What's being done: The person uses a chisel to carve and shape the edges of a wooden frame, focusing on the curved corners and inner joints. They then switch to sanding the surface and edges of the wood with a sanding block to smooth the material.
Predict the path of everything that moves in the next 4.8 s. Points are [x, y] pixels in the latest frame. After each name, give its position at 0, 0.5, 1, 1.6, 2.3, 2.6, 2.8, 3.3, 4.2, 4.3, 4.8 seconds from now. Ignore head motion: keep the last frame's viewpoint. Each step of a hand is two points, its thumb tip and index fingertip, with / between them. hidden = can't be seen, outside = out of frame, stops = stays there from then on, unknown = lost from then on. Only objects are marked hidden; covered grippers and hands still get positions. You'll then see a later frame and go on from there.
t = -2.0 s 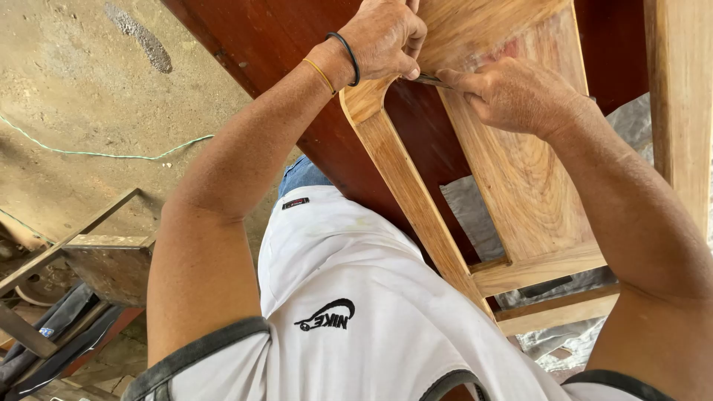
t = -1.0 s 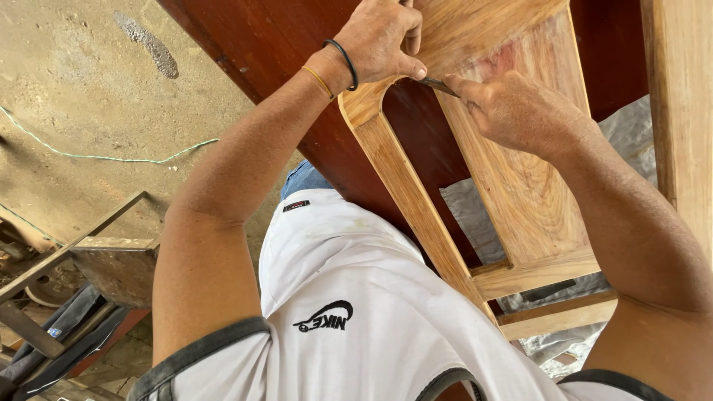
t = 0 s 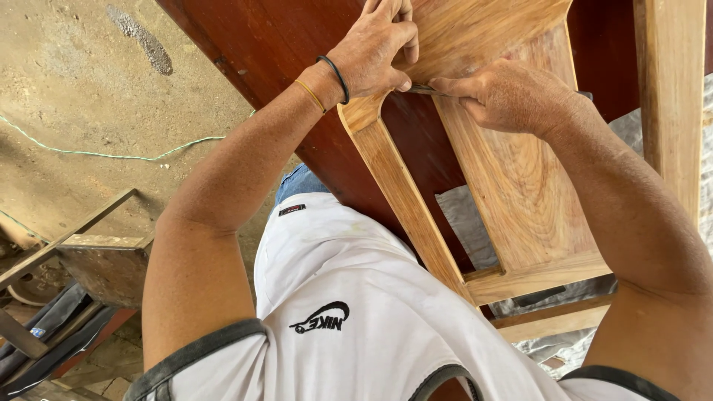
chisel with dark handle: [499, 95] [518, 121] [456, 229] [376, 188] [371, 176] [366, 168] [362, 166] [400, 183] [486, 150] [489, 149] [492, 143]
left hand: [407, 90]/[407, 60] [388, 95]/[410, 66] [403, 93]/[401, 79] [390, 104]/[376, 98] [389, 108]/[382, 109] [390, 103]/[385, 104] [391, 104]/[385, 104] [388, 102]/[395, 87] [423, 86]/[419, 87] [423, 84]/[417, 85] [419, 89]/[415, 87]
right hand: [471, 94]/[432, 88] [488, 129]/[452, 107] [449, 226]/[446, 191] [383, 164]/[392, 133] [379, 153]/[392, 123] [376, 148]/[394, 120] [373, 146]/[393, 120] [403, 172]/[403, 161] [450, 120]/[467, 129] [457, 120]/[462, 134] [452, 120]/[461, 127]

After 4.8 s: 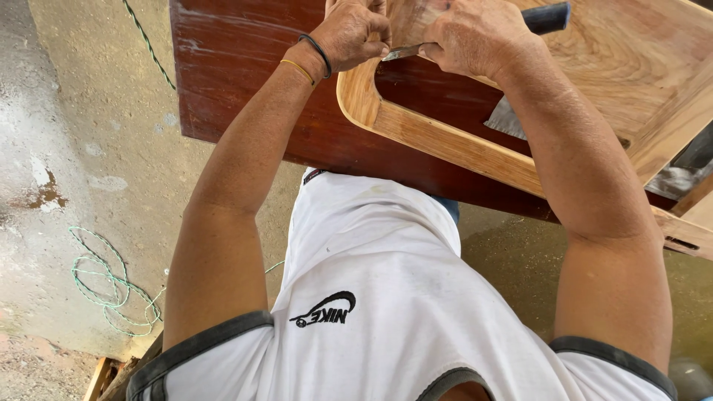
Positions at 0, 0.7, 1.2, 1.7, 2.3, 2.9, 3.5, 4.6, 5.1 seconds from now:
chisel with dark handle: [477, 36] [468, 25] [457, 17] [429, 22] [424, 24] [519, 110] [475, 78] [468, 82] [472, 63]
left hand: [389, 52]/[385, 54] [383, 58]/[380, 57] [382, 59]/[379, 60] [379, 62]/[377, 66] [376, 63]/[384, 68] [399, 50]/[372, 58] [363, 58]/[371, 55] [404, 61]/[409, 60] [398, 60]/[406, 61]
right hand: [425, 49]/[443, 47] [420, 44]/[439, 39] [415, 35]/[434, 34] [407, 30]/[430, 28] [423, 33]/[431, 35] [502, 106]/[498, 104] [451, 78]/[441, 60] [441, 81]/[433, 60] [440, 67]/[430, 56]

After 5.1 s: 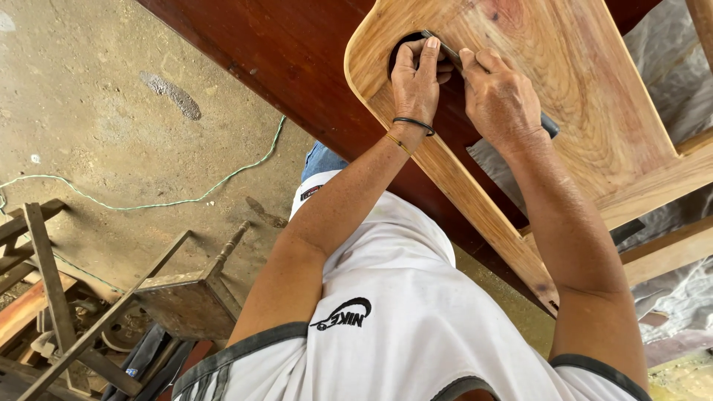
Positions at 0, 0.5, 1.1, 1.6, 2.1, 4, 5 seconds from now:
chisel with dark handle: [490, 82] [499, 64] [505, 41] [563, 90] [576, 168] [586, 236] hidden
left hand: [432, 40]/[436, 46] [426, 38]/[433, 47] [417, 38]/[430, 52] [408, 37]/[405, 26] [439, 33]/outside [405, 42]/outside outside
right hand: [468, 69]/[464, 53] [477, 56]/[465, 37] [477, 38]/[456, 26] [564, 81]/[559, 60] [578, 163]/[594, 147] [675, 283]/[662, 273] [375, 90]/[395, 39]

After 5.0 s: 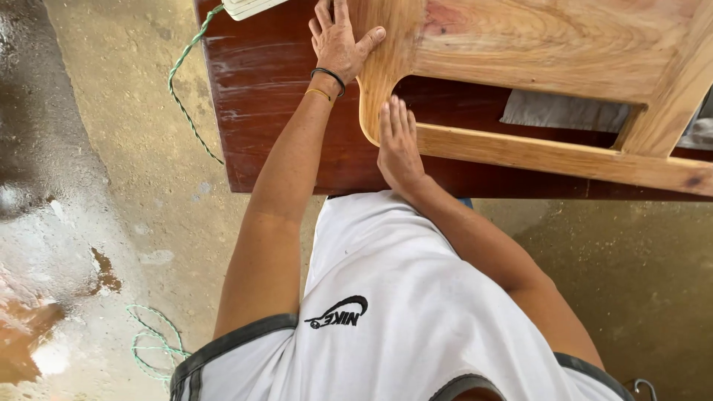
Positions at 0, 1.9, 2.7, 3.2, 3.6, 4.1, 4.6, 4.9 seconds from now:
small folded sandpaper piece: [394, 102] [399, 107] [395, 105] [402, 83] [393, 99] [392, 80] [388, 92] [393, 82]
left hand: [385, 29]/outside [383, 31]/[359, 14] unknown
right hand: [395, 143]/[385, 106] [395, 131]/[389, 105] [392, 129]/[388, 101] [404, 88]/[397, 96] [405, 111]/[396, 118] [399, 87]/[394, 100] [391, 96]/[390, 108] [400, 99]/[395, 110]

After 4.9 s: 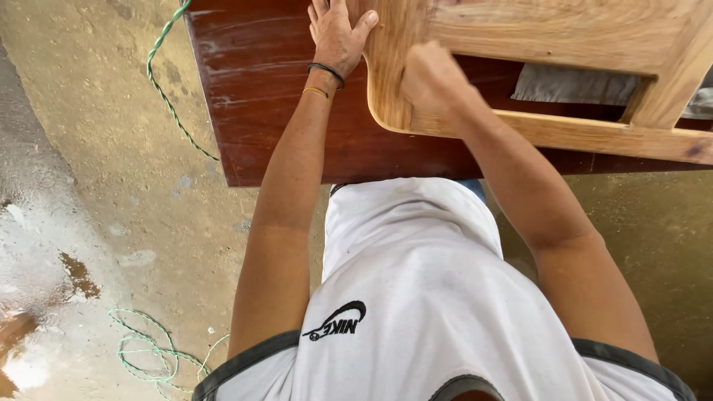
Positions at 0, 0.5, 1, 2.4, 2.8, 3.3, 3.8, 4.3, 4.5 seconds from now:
small folded sandpaper piece: [412, 60] [412, 53] [479, 91] [417, 48] [406, 64] [407, 60] [404, 78] [406, 77] [403, 83]
left hand: [374, 15]/outside [374, 15]/[355, 5] [396, 90]/[363, 54] [406, 113]/[371, 103] stops
right hand: [420, 79]/[415, 90] [417, 73]/[408, 83] [480, 101]/[473, 82] [421, 59]/[424, 43] [410, 65]/[415, 54] [410, 67]/[411, 59] [401, 61]/[414, 64] [401, 65]/[414, 60] [402, 71]/[410, 71]

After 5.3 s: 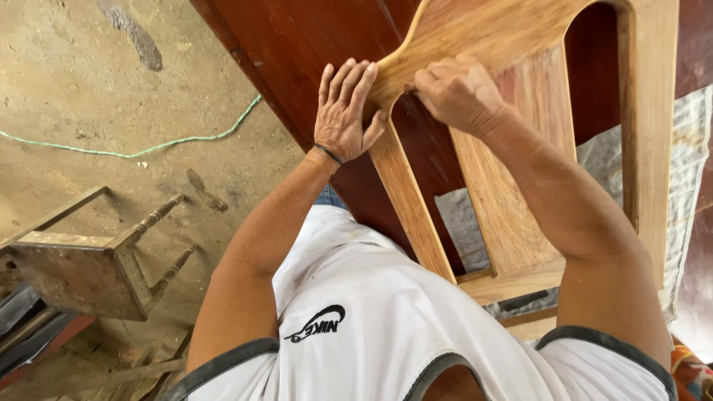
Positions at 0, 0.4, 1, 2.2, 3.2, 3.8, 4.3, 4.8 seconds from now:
small folded sandpaper piece: [414, 87] [419, 84] [418, 84] [432, 90] [430, 77] [412, 81] [418, 69] [429, 84]
left hand: [381, 109]/[373, 67] [382, 109]/[373, 68] [382, 111]/[373, 68] [396, 112]/[391, 57] [393, 123]/[385, 54] [391, 118]/[383, 55] [385, 104]/[385, 51] [395, 59]/[401, 32]
right hand: [416, 83]/[432, 86] [431, 83]/[442, 89] [426, 89]/[436, 87] [431, 86]/[443, 95] [429, 88]/[442, 92] [410, 94]/[415, 91] [425, 91]/[423, 81] [431, 89]/[443, 88]

